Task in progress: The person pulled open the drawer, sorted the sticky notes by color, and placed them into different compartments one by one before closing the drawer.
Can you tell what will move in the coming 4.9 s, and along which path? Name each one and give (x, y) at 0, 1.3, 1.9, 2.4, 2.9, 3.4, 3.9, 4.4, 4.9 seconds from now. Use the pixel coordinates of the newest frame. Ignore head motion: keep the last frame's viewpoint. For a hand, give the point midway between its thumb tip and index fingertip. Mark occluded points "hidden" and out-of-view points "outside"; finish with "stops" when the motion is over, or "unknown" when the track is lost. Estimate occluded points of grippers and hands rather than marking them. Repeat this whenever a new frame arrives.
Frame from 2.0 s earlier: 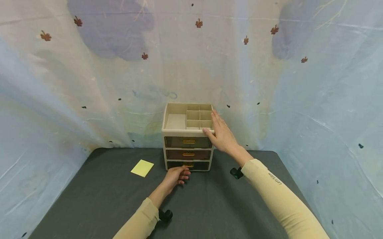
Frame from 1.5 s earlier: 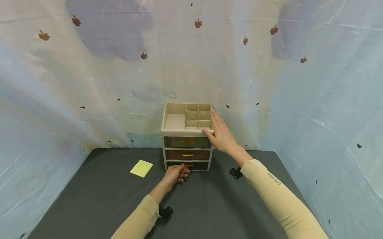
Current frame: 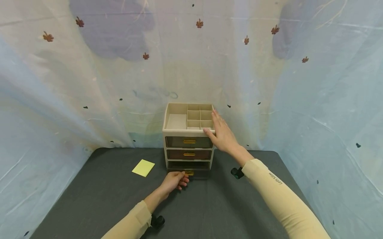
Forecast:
translucent gray drawer with gold handle: (189, 172) (189, 183) stops
left hand: (184, 176) (184, 193) (184, 194) (183, 196) (176, 193) (162, 174) (151, 162) (145, 156) (140, 157)

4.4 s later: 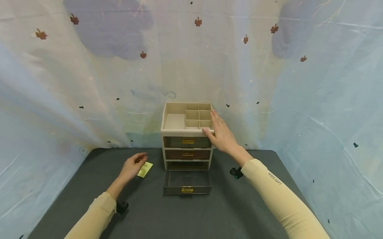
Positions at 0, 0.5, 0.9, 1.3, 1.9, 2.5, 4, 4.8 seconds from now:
yellow sticky note: (144, 169) (144, 169) (144, 169) (144, 167) (143, 168) (144, 167) (146, 169) (156, 168)

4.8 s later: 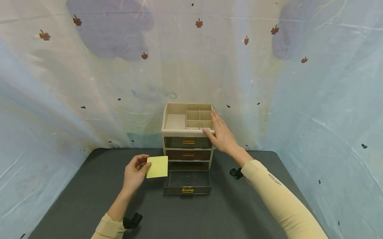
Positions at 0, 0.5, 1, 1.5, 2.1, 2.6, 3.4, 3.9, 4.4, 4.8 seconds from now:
yellow sticky note: (157, 167) (171, 170) (184, 171) (193, 175) (198, 177) (199, 178) (199, 182) stops
left hand: (147, 160) (161, 164) (175, 166) (184, 168) (191, 172) (192, 173) (192, 178) (192, 179) (191, 174) (184, 160)

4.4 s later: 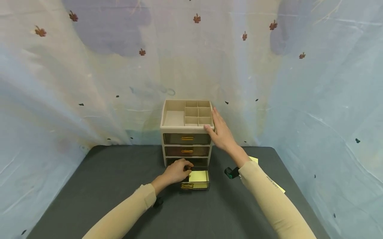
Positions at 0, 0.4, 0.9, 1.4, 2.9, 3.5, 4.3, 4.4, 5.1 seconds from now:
yellow sticky note: (254, 160) (254, 160) (254, 160) (254, 160) (249, 162) (250, 164) (248, 165) (248, 165) (239, 160)
left hand: (190, 170) (183, 156) (166, 131) (166, 122) (167, 121) unknown
right hand: (207, 117) (221, 129) (241, 147) (251, 153) (251, 161) (253, 162) (253, 161) (253, 161) (242, 157)

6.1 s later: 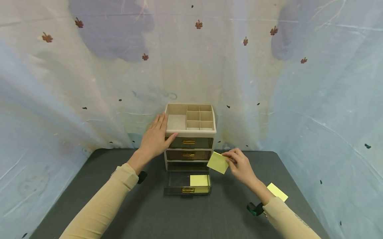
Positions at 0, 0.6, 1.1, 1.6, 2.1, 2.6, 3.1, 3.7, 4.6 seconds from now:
yellow sticky note: (218, 163) (206, 165) (196, 170) (190, 177) (186, 179) (186, 182) stops
right hand: (221, 159) (208, 161) (198, 165) (189, 172) (186, 176) stops

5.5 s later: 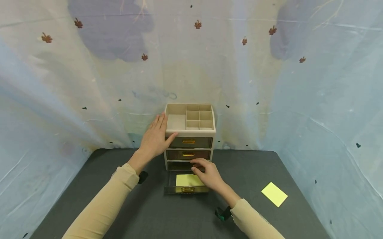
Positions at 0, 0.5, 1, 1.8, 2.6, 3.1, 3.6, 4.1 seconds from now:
right hand: (188, 166) (201, 168) (215, 170) (242, 175) (267, 180) (276, 186) (277, 190) (276, 192)

